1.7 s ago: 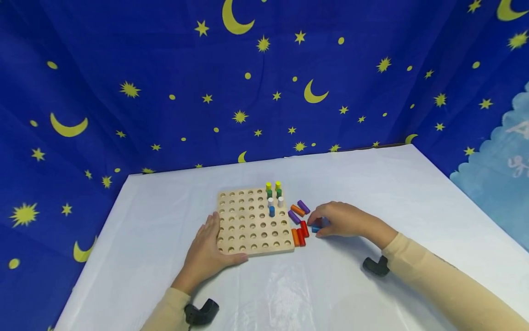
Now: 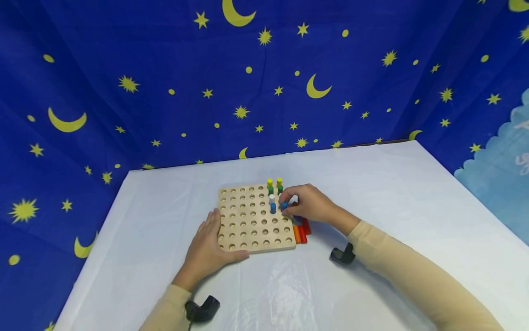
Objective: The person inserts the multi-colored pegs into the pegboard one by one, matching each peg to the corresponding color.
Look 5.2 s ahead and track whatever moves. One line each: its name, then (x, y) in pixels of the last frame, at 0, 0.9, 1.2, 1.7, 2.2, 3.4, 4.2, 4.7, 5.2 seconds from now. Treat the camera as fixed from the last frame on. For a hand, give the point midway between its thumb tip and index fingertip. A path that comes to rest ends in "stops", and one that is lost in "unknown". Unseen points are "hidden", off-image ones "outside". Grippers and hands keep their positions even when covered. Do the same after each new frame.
purple peg: hidden (305, 203) (303, 202) (303, 199) (306, 201) (284, 208) (274, 213) stops
right hand: (279, 210) (303, 205) (300, 205) (300, 202) (302, 205) (280, 212) (271, 218) (276, 214) (294, 212)

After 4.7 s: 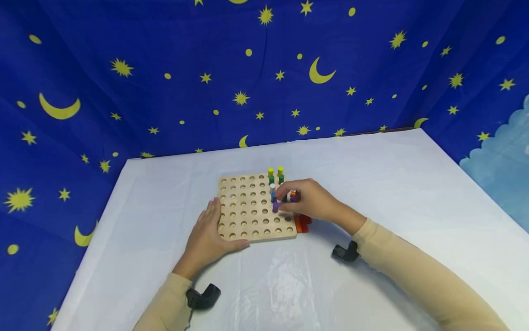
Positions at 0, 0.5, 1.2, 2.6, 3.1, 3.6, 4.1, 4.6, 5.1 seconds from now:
orange peg: (293, 194) (293, 194) (293, 194) (293, 194) (297, 194) (301, 194) (300, 195) (302, 196) (303, 191)
right hand: (276, 205) (295, 203) (295, 205) (287, 205) (285, 210) (297, 197) stops

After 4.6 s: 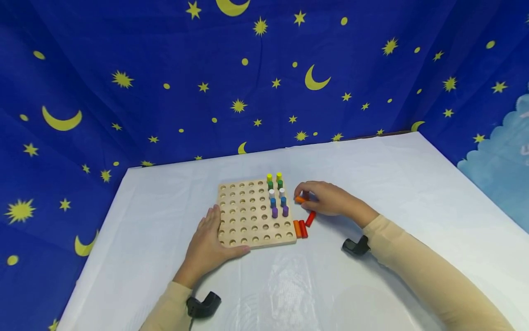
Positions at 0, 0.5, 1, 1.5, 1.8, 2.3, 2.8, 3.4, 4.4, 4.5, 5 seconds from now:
orange peg: (300, 200) (300, 196) (295, 207) (284, 216) (278, 219) stops
orange peg: (298, 229) (298, 229) (298, 229) (298, 229) (298, 229) (298, 229) (298, 229) (298, 228) (303, 225) (304, 224) (299, 214)
right hand: (297, 204) (297, 200) (292, 212) (280, 222) (275, 224) (273, 227) (288, 223) (295, 232) (300, 227) (299, 228) (295, 221)

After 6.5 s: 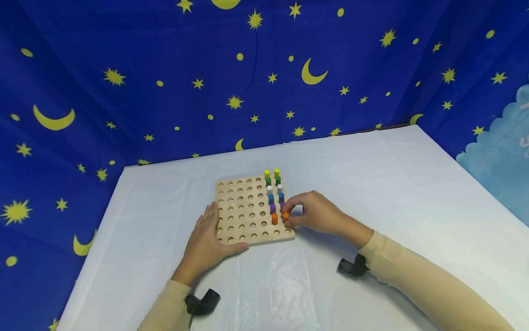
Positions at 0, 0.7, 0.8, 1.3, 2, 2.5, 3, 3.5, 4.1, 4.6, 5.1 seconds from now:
red peg: (301, 229) (301, 229) (336, 216) (334, 214) (326, 212) (304, 218) (280, 228) stops
right hand: (282, 221) (326, 211) (330, 213) (334, 219) (324, 217) (302, 225) (278, 236) (274, 234) (290, 231) (353, 233) (351, 233)

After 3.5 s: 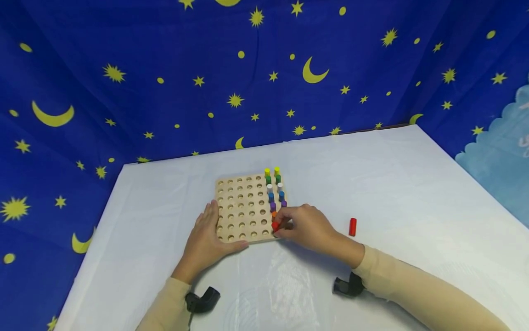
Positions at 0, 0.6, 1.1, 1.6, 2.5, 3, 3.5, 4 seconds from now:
red peg: (353, 226) (353, 226) (354, 226) (353, 224) (323, 221) (291, 220) (288, 224) hidden
right hand: (274, 233) (291, 230) (353, 232) (351, 232) (322, 227) (289, 228) (285, 232) unknown

